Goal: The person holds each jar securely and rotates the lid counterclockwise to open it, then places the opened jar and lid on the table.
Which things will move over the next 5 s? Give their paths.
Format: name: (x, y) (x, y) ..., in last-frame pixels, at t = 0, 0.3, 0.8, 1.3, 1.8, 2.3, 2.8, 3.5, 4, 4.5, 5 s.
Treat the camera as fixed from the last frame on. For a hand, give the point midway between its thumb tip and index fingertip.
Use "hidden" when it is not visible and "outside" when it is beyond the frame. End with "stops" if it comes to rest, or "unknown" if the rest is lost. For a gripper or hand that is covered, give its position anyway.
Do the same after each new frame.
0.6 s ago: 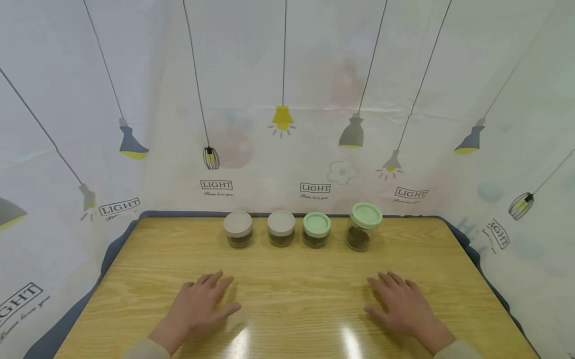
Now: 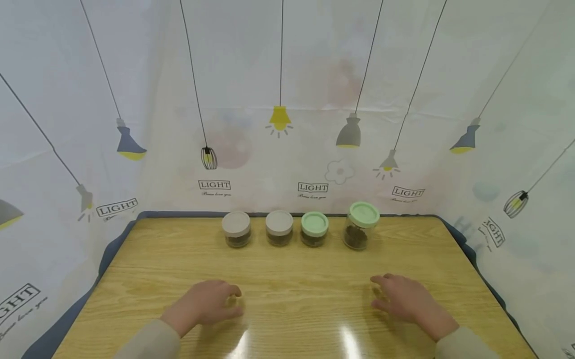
tall clear jar: (357, 233) (357, 233) (357, 233) (357, 233) (357, 233) (357, 233) (358, 232) (359, 241) (349, 251) (322, 271) (311, 285)
green lid of the tall jar: (364, 213) (364, 213) (364, 213) (364, 213) (364, 213) (364, 213) (363, 214) (365, 223) (354, 233) (324, 249) (313, 262)
left hand: (245, 298) (265, 293) (310, 283) (336, 264) (348, 244) (352, 230) (356, 219) (360, 232) (353, 242) (326, 256) (316, 267)
right hand: (368, 288) (368, 285) (369, 279) (372, 277) (373, 275) (376, 276) (378, 273) (379, 272) (378, 269) (363, 267) (344, 266)

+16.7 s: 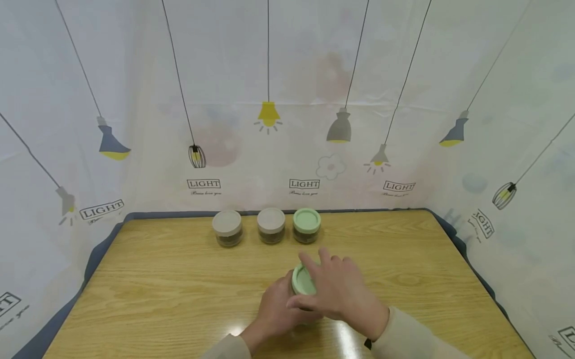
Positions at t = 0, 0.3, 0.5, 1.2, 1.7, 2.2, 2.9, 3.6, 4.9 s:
tall clear jar: (307, 298) (307, 298) (307, 299) (308, 299) (308, 297) (312, 294) (323, 291) (327, 292) (328, 292)
green lid of the tall jar: (309, 279) (310, 279) (309, 281) (310, 272) (314, 271) (336, 271) (375, 287) (389, 310) (388, 325)
left hand: (313, 286) (313, 285) (313, 288) (316, 291) (315, 286) (317, 286) (326, 284) (331, 286) (332, 286)
right hand: (296, 274) (297, 274) (296, 276) (296, 268) (300, 266) (321, 266) (357, 281) (373, 301) (381, 319)

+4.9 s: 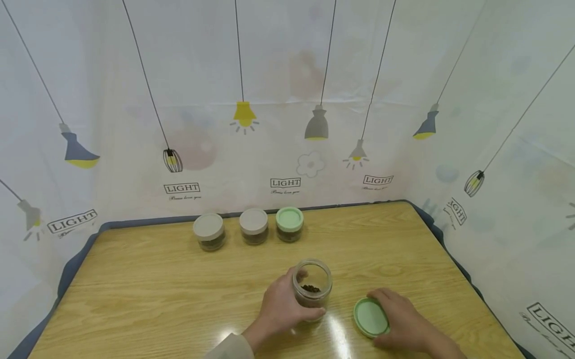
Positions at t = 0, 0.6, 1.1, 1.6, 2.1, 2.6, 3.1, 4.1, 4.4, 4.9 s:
tall clear jar: (312, 289) (313, 290) (327, 283) (347, 272) (357, 268) stops
left hand: (315, 283) (316, 282) (329, 276) (348, 264) (356, 260) (360, 263) (350, 266) (304, 272) (288, 269) (278, 260)
right hand: (365, 311) (364, 307) (371, 292) (374, 288) (375, 289) (374, 289) (377, 286) (330, 256) (304, 261) (296, 269)

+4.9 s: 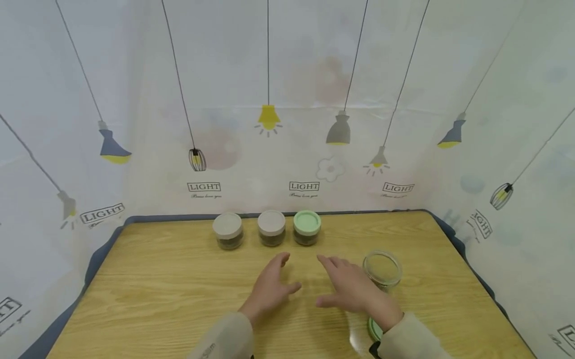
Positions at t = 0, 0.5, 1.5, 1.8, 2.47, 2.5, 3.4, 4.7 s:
short jar with green lid: (306, 227) (306, 227) (306, 227) (306, 227) (308, 228) (309, 228) (312, 233) (296, 260)
left hand: (295, 262) (305, 250) (304, 235) (303, 234) (306, 228) (306, 228) (314, 232) (300, 254)

